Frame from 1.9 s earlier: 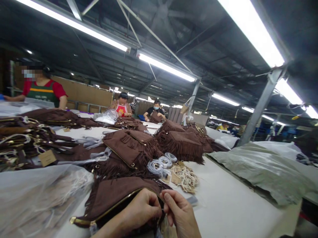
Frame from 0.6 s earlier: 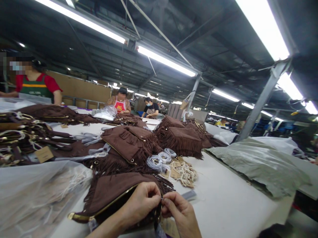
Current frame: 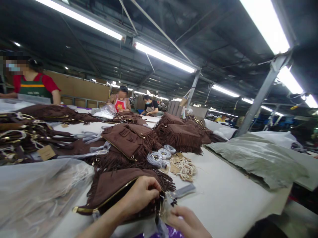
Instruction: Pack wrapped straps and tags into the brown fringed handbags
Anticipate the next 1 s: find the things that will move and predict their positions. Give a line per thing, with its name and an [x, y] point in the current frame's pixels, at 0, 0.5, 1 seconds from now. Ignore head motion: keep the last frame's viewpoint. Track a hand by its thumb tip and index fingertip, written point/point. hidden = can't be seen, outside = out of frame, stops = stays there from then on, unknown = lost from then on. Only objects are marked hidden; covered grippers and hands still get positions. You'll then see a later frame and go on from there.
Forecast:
brown fringed handbag: [124, 190] [131, 195] [133, 195]
left hand: [158, 195]/[161, 195] [134, 218]/[147, 200] [129, 193]/[131, 198]

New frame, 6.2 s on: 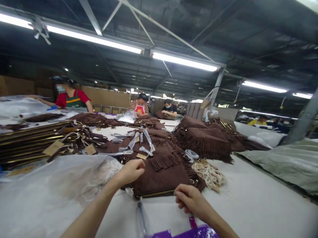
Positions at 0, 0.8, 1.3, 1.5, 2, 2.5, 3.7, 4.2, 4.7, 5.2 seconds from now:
left hand: [144, 175]/[148, 172] [140, 195]/[152, 184] [130, 203]/[138, 200] [58, 223]/[70, 227] outside outside [92, 237]/[109, 205] unknown
right hand: [177, 192]/[176, 199] [211, 192]/[203, 193] unknown

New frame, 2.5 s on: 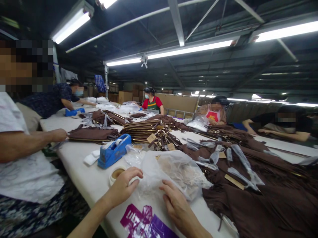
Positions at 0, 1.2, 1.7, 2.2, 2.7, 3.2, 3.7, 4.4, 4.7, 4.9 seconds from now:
brown fringed handbag: [263, 212] [263, 212] [263, 212] [272, 223] [285, 235] outside outside [289, 237] outside [289, 237]
left hand: [138, 183]/[144, 182] [197, 234]/[211, 216] unknown

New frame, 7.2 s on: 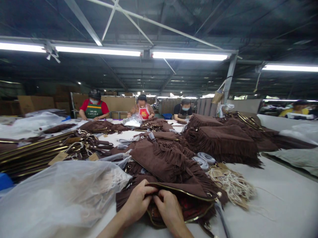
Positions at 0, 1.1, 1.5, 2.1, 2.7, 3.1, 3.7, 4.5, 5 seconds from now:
brown fringed handbag: [174, 196] hidden hidden [184, 190] [186, 202] [188, 200] [184, 199] [183, 200] [180, 202]
coiled strap in plastic wrap: [200, 163] [200, 163] [208, 156] [150, 159] [138, 186] [138, 186] [145, 188] [146, 190] [143, 198]
left hand: [150, 199]/[161, 196] [191, 165]/[193, 171] [208, 156]/[205, 155] [150, 156]/[151, 158] [119, 215]/[137, 208] [141, 179]/[144, 181] [157, 185]/[160, 191] [160, 190]/[165, 193] [161, 185]/[162, 191]

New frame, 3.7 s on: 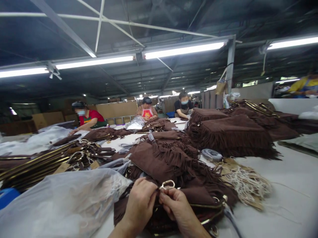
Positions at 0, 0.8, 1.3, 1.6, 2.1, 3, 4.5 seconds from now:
coiled strap in plastic wrap: [142, 193] [142, 196] [139, 204] [138, 205] [139, 204] [138, 205] [134, 207]
left hand: [153, 189]/[156, 196] [154, 195]/[161, 197] [156, 189]/[157, 196] [154, 187]/[156, 192] [160, 186]/[157, 195] [161, 192]/[161, 199] [123, 187]/[127, 181]
right hand: [158, 190]/[161, 199] [160, 193]/[164, 190] [159, 193]/[165, 186] [164, 191]/[166, 188] [163, 192]/[164, 193] [162, 191]/[163, 197] [139, 226]/[137, 219]

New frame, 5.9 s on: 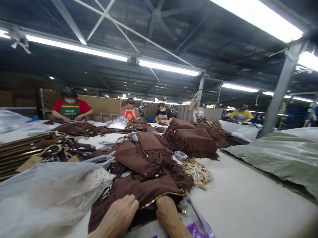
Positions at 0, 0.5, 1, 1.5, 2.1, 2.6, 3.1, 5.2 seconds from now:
brown fringed handbag: [142, 195] [141, 197] [138, 200] [131, 200] [160, 192] [161, 200] [165, 169] [165, 199]
left hand: [128, 210]/[137, 212] [120, 217]/[129, 220] [137, 220]/[147, 217] [172, 189]/[172, 193] [112, 220]/[115, 217] [130, 206]/[129, 202] [125, 185]/[125, 169] unknown
right hand: [160, 203]/[153, 204] [177, 208]/[170, 208] [194, 225]/[184, 225] [182, 186]/[180, 190] [200, 190]/[203, 197] [161, 205]/[152, 192] [160, 159]/[159, 163] [210, 186]/[206, 185]

